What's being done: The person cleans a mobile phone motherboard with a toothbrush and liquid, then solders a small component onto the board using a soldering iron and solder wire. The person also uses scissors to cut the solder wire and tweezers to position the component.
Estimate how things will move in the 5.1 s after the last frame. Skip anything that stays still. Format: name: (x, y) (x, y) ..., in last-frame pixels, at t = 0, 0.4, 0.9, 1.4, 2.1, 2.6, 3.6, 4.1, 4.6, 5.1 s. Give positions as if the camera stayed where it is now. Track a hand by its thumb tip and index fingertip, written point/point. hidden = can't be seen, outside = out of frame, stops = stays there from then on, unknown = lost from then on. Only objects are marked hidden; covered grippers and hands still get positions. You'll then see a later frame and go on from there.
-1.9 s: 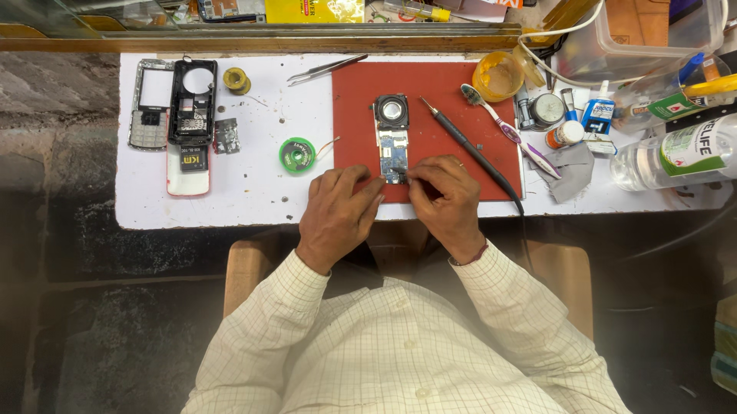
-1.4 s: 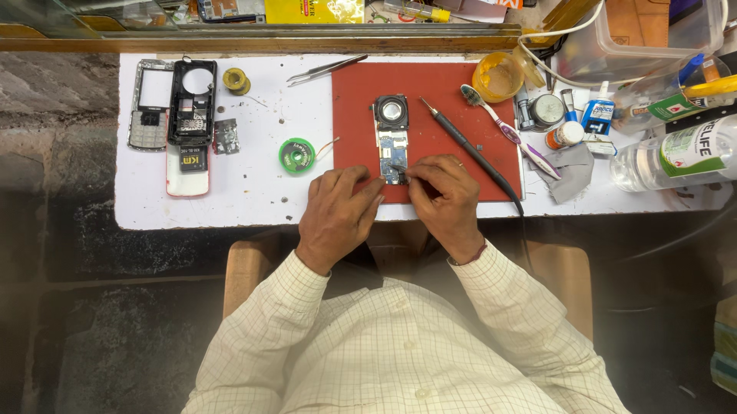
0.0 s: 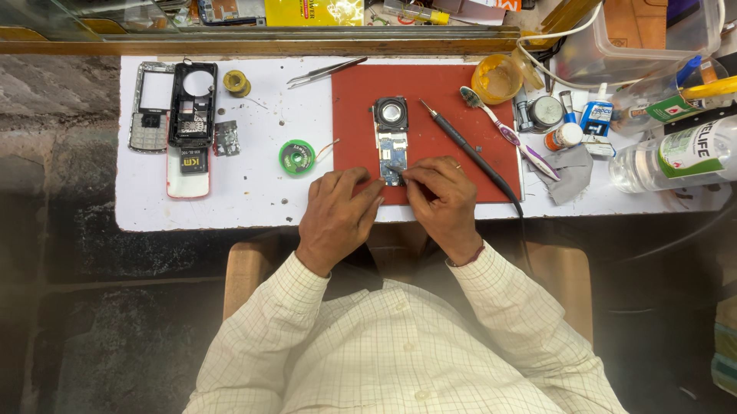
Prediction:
small metal scalpel blade: (395, 170) (397, 169) (399, 169) (395, 172) (395, 170) (399, 170) (402, 172) (398, 172) (394, 167) (421, 121)
right hand: (410, 175)/(407, 171) (411, 175)/(408, 170) (412, 174)/(408, 170) (411, 177)/(408, 172) (409, 176)/(407, 171) (413, 176)/(410, 172) (416, 178)/(412, 174) (412, 178)/(409, 174) (410, 175)/(407, 170) (429, 173)/(427, 167)

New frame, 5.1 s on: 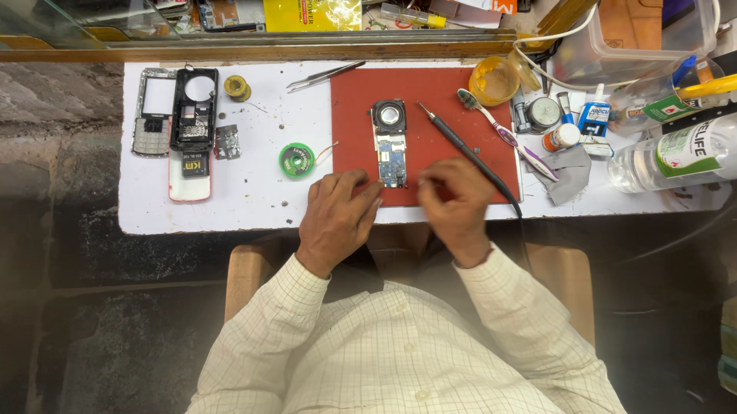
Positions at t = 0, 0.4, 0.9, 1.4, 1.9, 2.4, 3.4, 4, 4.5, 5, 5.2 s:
black soldering iron: (470, 153) (470, 153) (470, 153) (470, 153) (470, 153) (470, 153) (470, 157) (470, 185) (463, 159) stops
small metal scalpel blade: (420, 124) (441, 89) (433, 83) stops
yellow-handled scissors: (708, 87) (708, 87) (708, 87) (708, 87) (708, 87) (708, 87) (708, 87) (708, 87) (708, 87) (725, 81) (709, 82)
left hand: (378, 201)/(379, 183) (376, 201)/(378, 184) (377, 202)/(380, 183) (377, 200)/(380, 182) (381, 210)/(385, 201) (436, 273)/(440, 264) (451, 291)/(449, 284) (481, 212)/(473, 183) (326, 161)/(303, 135) (323, 159)/(307, 143) (322, 157)/(315, 147)
right hand: (428, 175)/(426, 169) (454, 89)/(453, 85) (487, 85)/(492, 78) (604, 178)/(613, 172) (532, 197)/(539, 188) (487, 188)/(494, 178) (472, 170)/(481, 153) (487, 202)/(490, 186) (479, 173)/(489, 158) (725, 93)/outside (716, 89)/(721, 65)

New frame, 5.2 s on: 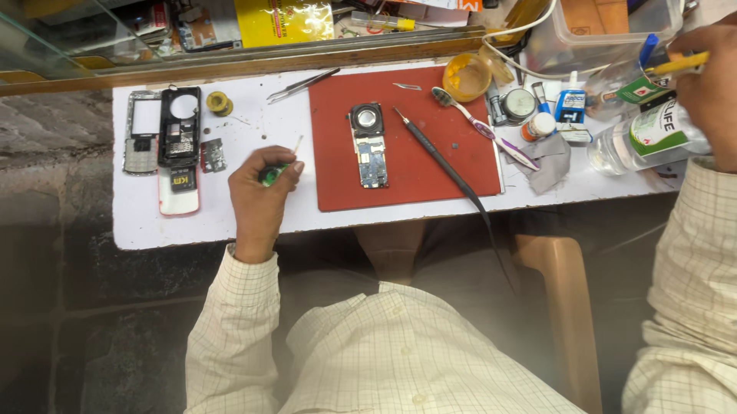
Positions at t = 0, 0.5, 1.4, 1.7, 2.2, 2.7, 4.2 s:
green desoldering wick spool: (272, 176) (281, 169) (276, 163) (272, 170) (277, 176) (291, 184) (290, 182)
yellow-handled scissors: (679, 64) (607, 166) (453, 382) (426, 285) (350, 222) (335, 211) (322, 202)
left hand: (300, 166)/(293, 158) (301, 152)/(303, 155) (303, 150)/(306, 151) (301, 152)/(304, 154) (304, 157)/(307, 159) (300, 159)/(305, 162) (298, 159)/(302, 165)
right hand: (684, 70)/(685, 47) (604, 124)/(610, 103) (469, 380)/(444, 364) (434, 320)/(418, 299) (358, 241)/(354, 237) (343, 232)/(351, 226) (324, 215)/(346, 219)

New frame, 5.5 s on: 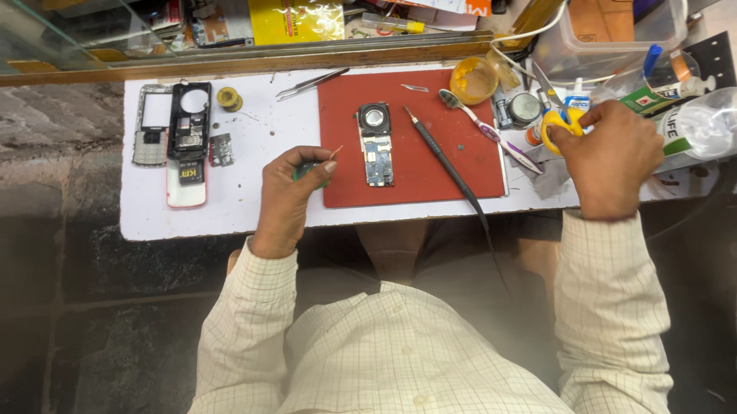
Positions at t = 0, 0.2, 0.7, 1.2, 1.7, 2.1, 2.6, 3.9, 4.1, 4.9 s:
green desoldering wick spool: (304, 171) (313, 173) (340, 189) (348, 190) hidden hidden hidden (381, 216) (398, 210) (380, 223)
black soldering iron: (443, 160) (443, 160) (443, 160) (443, 160) (443, 160) (443, 160) (443, 160) (427, 175) (419, 181) (404, 194)
left hand: (333, 166)/(331, 156) (341, 164)/(340, 156) (365, 183)/(367, 177) (379, 186)/(375, 183) (436, 66)/(430, 60) (451, 56)/(445, 30) (461, 50)/(449, 22) (409, 212)/(400, 207) (428, 202)/(417, 200) (412, 221)/(402, 219)
right hand: (553, 134)/(588, 125) (552, 123)/(581, 115) (411, 177)/(408, 156) (394, 185)/(395, 181) (486, 201)/(490, 202) (500, 208)/(504, 207) (501, 210)/(504, 209) (445, 201)/(446, 190) (435, 219)/(437, 206) outside

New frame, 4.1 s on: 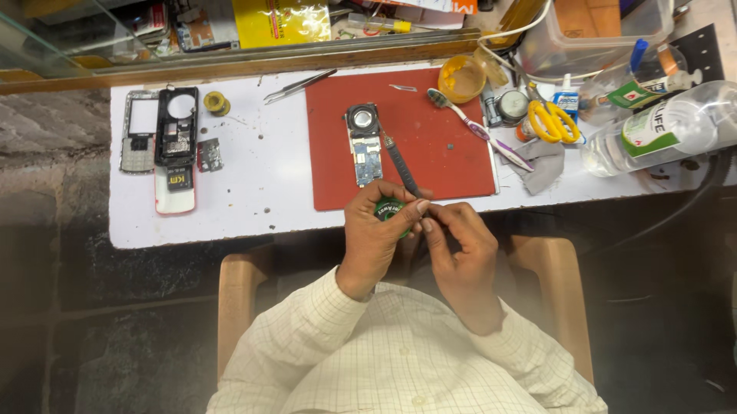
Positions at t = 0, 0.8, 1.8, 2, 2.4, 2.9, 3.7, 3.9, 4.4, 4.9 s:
green desoldering wick spool: (390, 212) (373, 225) (467, 201) (469, 214) (357, 218) (231, 157) (213, 105) (232, 135) (290, 180) (290, 179)
black soldering iron: (410, 183) (397, 195) (507, 176) (508, 184) (549, 177) (523, 201) (482, 168) (468, 163) (476, 205) (476, 229)
left hand: (420, 203)/(409, 201) (405, 223)/(394, 220) (514, 202)/(505, 199) (512, 219)/(504, 214) (385, 221)/(382, 203) (257, 153)/(245, 144) (236, 106)/(220, 104) (258, 130)/(248, 121) (305, 166)/(310, 162) (308, 166)/(310, 164)
right hand: (427, 220)/(429, 207) outside (518, 207)/(500, 196) (525, 217)/(499, 200) (602, 206)/(565, 181) (524, 204)/(538, 203) (472, 151)/(459, 148) (446, 155)/(447, 145) (458, 188)/(463, 174) (458, 206)/(462, 194)

